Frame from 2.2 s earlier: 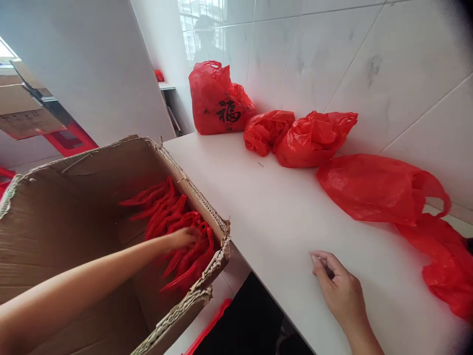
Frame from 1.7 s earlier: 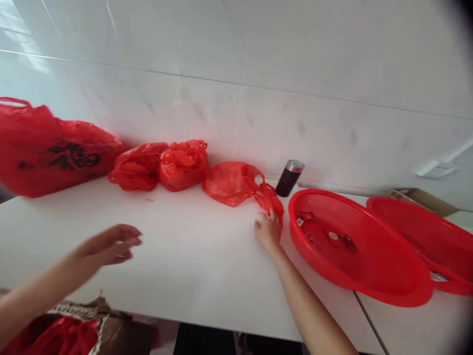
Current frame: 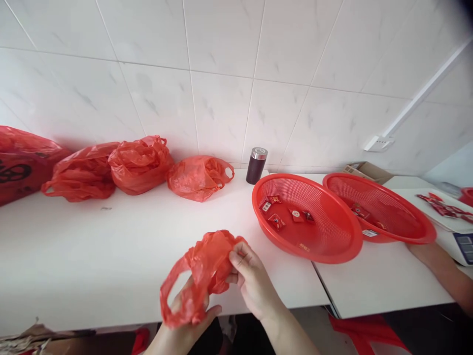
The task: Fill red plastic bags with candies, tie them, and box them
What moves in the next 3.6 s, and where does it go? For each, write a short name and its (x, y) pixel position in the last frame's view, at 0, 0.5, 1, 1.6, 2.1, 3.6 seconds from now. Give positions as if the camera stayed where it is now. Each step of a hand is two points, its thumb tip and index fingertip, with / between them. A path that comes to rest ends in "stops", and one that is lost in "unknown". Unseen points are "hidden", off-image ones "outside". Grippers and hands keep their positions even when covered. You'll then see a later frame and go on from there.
red plastic bag: (205, 270) (214, 272) (207, 266) (215, 270) (205, 282) (228, 268)
red candy with white label: (265, 205) (265, 205) (265, 205) (265, 205) (265, 205) (263, 191)
left hand: (218, 307)/(198, 318) (210, 286)/(204, 275) (159, 274)/(157, 269) (199, 255)/(199, 257) (166, 264)/(164, 261) (196, 272)/(188, 251)
right hand: (229, 254)/(234, 264) (235, 237)/(237, 244) (264, 236)/(265, 236) (246, 231)/(244, 227) (247, 296)/(227, 271) (263, 200)/(257, 194)

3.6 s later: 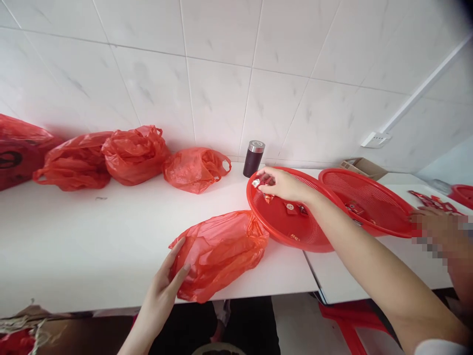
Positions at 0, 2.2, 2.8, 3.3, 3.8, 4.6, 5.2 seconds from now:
red plastic bag: (220, 253) hidden (211, 251) (211, 251) (210, 254) (204, 236) (197, 232)
red plastic basket: (370, 202) (370, 202) (370, 202) (383, 269) (295, 205) stops
red candy with white label: (257, 182) (207, 254) (207, 254) (207, 254) (207, 254) hidden hidden
red and yellow wrapped candy: hidden (262, 192) (207, 241) (207, 241) (207, 241) hidden hidden
right hand: (257, 191)/(252, 186) (262, 200)/(260, 195) (267, 260)/(260, 253) (329, 264)/(327, 253) (238, 222)/(240, 217) (283, 153)/(283, 147) (206, 175)/(193, 163)

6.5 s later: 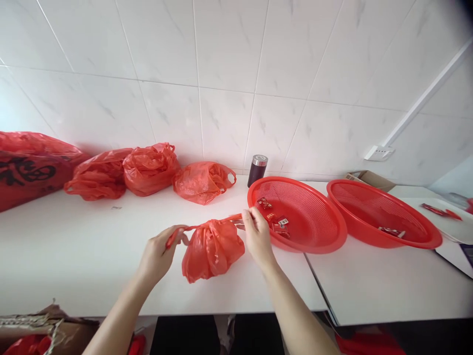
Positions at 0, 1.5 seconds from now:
right hand: (244, 211)/(242, 223) (235, 241)/(234, 244)

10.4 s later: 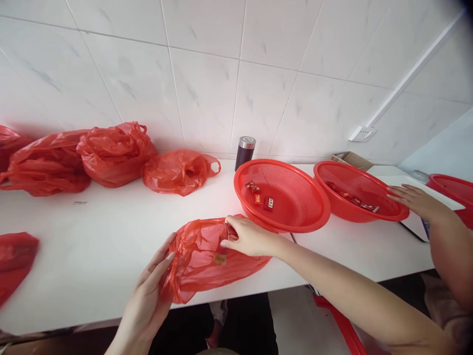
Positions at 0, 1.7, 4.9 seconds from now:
red plastic bag: (214, 256) (214, 254) (204, 248)
red patterned candy packet: (231, 234) (237, 241) (237, 241)
handful of red wrapped candies: (253, 188) (251, 184) (191, 243)
left hand: (176, 251)/(172, 234) (179, 271)/(169, 260) (142, 268)/(145, 274)
right hand: (225, 241)/(234, 232) (245, 195)/(239, 190) unknown

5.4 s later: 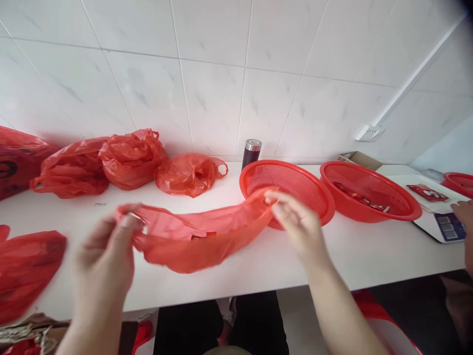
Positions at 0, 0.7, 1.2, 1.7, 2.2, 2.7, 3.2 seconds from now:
red plastic bag: (200, 237) (204, 219) (203, 237) (212, 236) (208, 241) (208, 245) (212, 240)
right hand: (272, 210)/(266, 198) (224, 171)/(212, 167) (230, 197)/(227, 195) (220, 201)/(210, 191) (238, 219)/(246, 231) (221, 225)/(226, 228) (233, 224)/(232, 227)

